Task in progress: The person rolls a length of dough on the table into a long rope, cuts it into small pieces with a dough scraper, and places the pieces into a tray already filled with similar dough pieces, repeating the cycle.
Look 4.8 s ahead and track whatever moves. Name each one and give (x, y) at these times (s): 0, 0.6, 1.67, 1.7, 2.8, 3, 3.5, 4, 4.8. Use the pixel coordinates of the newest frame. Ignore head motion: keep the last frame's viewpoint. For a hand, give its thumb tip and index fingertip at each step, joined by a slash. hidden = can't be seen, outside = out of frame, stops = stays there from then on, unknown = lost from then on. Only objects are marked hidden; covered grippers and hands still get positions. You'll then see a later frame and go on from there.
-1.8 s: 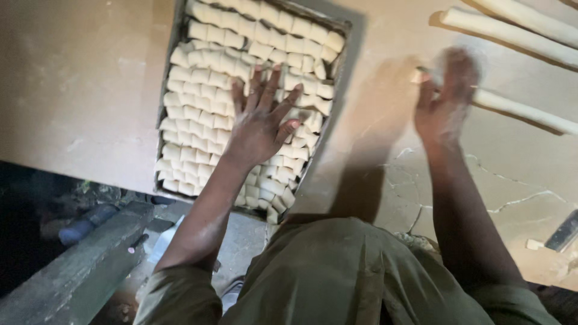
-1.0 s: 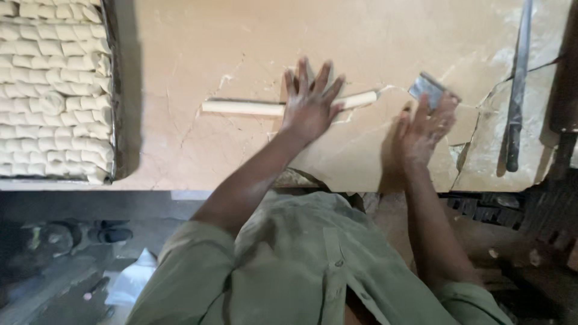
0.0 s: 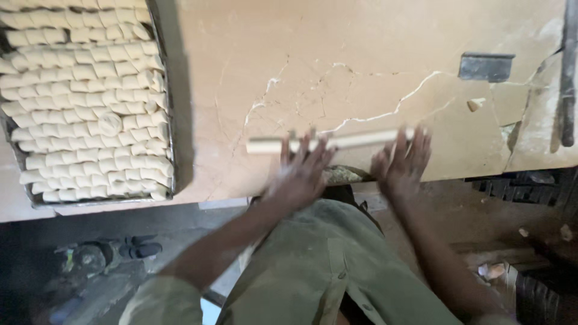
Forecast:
metal dough scraper: (486, 67) (486, 67) (486, 67) (486, 67) (261, 151) (250, 136) (284, 136) (317, 135) (362, 138)
dough rope: (334, 143) (339, 108) (326, 146) (326, 148) (325, 139) (326, 140) (325, 138) (333, 136) (330, 136)
left hand: (323, 179)/(333, 149) (294, 101)/(300, 65) (273, 173)/(253, 147) (274, 180)/(253, 154) (242, 151)/(241, 133) (244, 150)/(245, 134) (270, 150)/(268, 131) (296, 147)/(298, 121) (343, 149)/(346, 127)
right hand: (378, 151)/(403, 126) (369, 78)/(389, 48) (396, 168)/(403, 137) (400, 172)/(404, 143) (271, 167)/(271, 137) (266, 153)/(268, 121) (299, 152)/(306, 120) (329, 150)/(339, 121) (369, 150)/(378, 131)

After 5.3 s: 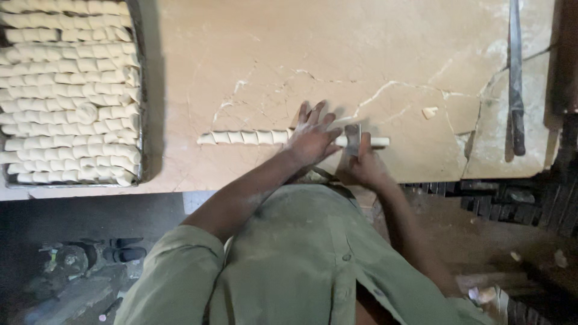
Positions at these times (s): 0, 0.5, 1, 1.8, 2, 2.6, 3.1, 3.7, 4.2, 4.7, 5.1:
metal dough scraper: (352, 142) (377, 141) (409, 145) (425, 141) stops
dough rope: (294, 138) (290, 136) (291, 136) (290, 138) (287, 134) (67, 39) (70, 45) hidden hidden hidden hidden
small dough scrap: (430, 113) (430, 113) (430, 113) (430, 113) (430, 113) (430, 113) (430, 113) (430, 113) (446, 97) stops
short segmented dough strip: hidden hidden hidden (356, 142) (356, 142) (356, 142) (356, 142) (360, 144) (261, 106) hidden hidden
left hand: (337, 151)/(338, 132) (359, 152)/(360, 133) (376, 151)/(378, 137) (254, 149)/(248, 122) (251, 133)/(254, 108) (65, 58)/(54, 28) (85, 55)/(70, 31) (371, 166)/(383, 141) (275, 115)/(276, 98) (53, 52)/(45, 31) (48, 39)/(44, 15)
right hand: (360, 162)/(371, 137) (381, 157)/(390, 132) (409, 153)/(421, 155) (278, 158)/(278, 130) (281, 141)/(285, 123) (102, 70)/(88, 37) (163, 89)/(164, 65) (384, 161)/(391, 145) (411, 107)/(442, 89) (258, 54)/(276, 25) outside

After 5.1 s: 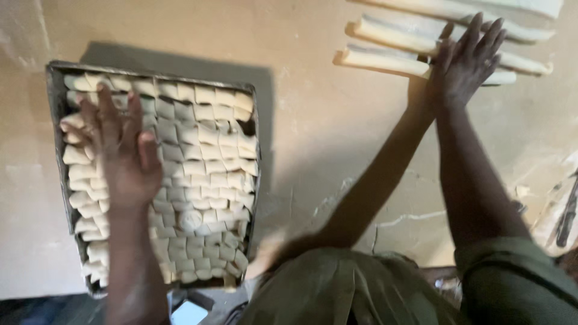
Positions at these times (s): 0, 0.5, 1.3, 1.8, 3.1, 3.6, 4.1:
metal dough scraper: (492, 222) (492, 222) (492, 222) (492, 222) (492, 222) (505, 212) (416, 231)
dough rope: (429, 68) (384, 157) (375, 158) (381, 207) (369, 190) (359, 209) (374, 209)
left hand: (147, 123)/(139, 89) (367, 137)/(364, 105) (394, 149)/(402, 118) (379, 227)/(388, 202) (321, 214)/(312, 186) (360, 236)/(362, 215) (294, 219)/(294, 206)
right hand: (453, 23)/outside (404, 211)/(418, 189) (440, 145)/(453, 117) (391, 217)/(405, 199) (423, 207)/(446, 181) (471, 208)/(498, 211) (399, 230)/(410, 214)

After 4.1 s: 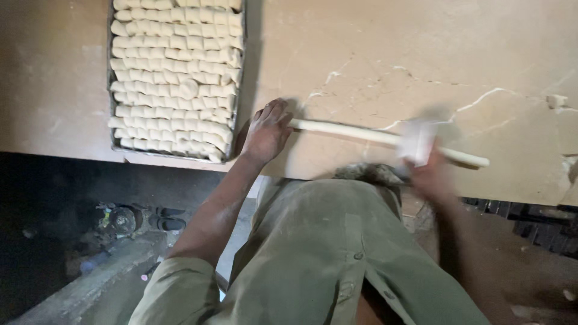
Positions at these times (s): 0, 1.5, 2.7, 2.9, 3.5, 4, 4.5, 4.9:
metal dough scraper: (416, 143) (372, 130) (450, 156) (467, 160) (491, 168) (513, 167) stops
left hand: (290, 132)/(291, 118) (346, 142)/(351, 125) (409, 159)/(416, 134) (418, 159)/(420, 143) (449, 170)/(458, 145) (469, 173)/(476, 158) (325, 125)/(315, 100) (332, 132)/(339, 107)
right hand: (405, 157)/(419, 141) (374, 149)/(388, 128) (433, 167)/(454, 150) (450, 171)/(468, 153) (472, 177)/(497, 158) (507, 177)/(519, 180) (427, 171)/(437, 149) (357, 140)/(363, 119)

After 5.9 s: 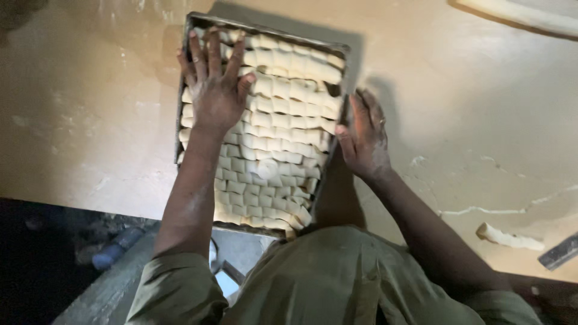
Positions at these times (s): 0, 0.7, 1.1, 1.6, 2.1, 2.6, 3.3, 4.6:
metal dough scraper: (562, 251) (562, 251) (562, 251) (562, 251) (562, 251) (563, 242) (565, 229) outside
small dough scrap: outside outside outside outside outside outside outside (450, 172)
short segmented dough strip: (510, 238) (512, 235) (456, 207) (301, 77) hidden hidden hidden hidden
small dough piece: hidden hidden (473, 213) (401, 124) (482, 179) (541, 209) hidden (535, 204)
left hand: (255, 73)/(242, 35) (487, 250)/(522, 234) (455, 214)/(467, 198) (328, 97)/(328, 64) (313, 99)/(309, 61) (508, 201)/(522, 179) (567, 211)/(574, 204) (437, 171)/(442, 160)
right hand: (339, 129)/(351, 98) (516, 247)/(539, 230) (469, 218)/(474, 204) (403, 132)/(400, 117) (476, 176)/(485, 173) (550, 227)/(574, 223) (559, 232)/(575, 228) (538, 219)/(550, 206)

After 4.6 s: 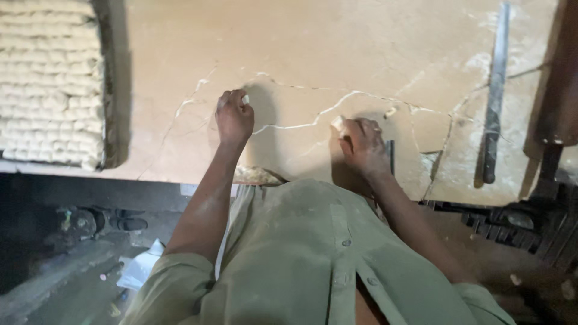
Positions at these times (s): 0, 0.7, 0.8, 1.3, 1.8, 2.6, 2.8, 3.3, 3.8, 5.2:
dough rope: outside outside outside outside outside outside outside outside (276, 110) (276, 101)
dough rope: outside outside outside outside outside outside outside outside (259, 31) (259, 31)
small dough piece: (339, 124) (249, 100) (252, 102) hidden hidden hidden hidden hidden hidden hidden
left hand: (244, 104)/(245, 93) (245, 119)/(247, 96) (247, 123)/(250, 100) (217, 119)/(222, 104) (254, 117)/(262, 97) (110, 93)/(100, 81) (82, 69)/(71, 58) outside (237, 161)/(227, 136) (228, 83)/(224, 48)
right hand: (345, 138)/(348, 122) (253, 101)/(244, 89) (255, 105)/(245, 92) (250, 128)/(253, 100) (291, 139)/(299, 117) (315, 125)/(333, 99) (291, 86)/(308, 58) outside (290, 165)/(292, 140) (276, 63)/(301, 39)

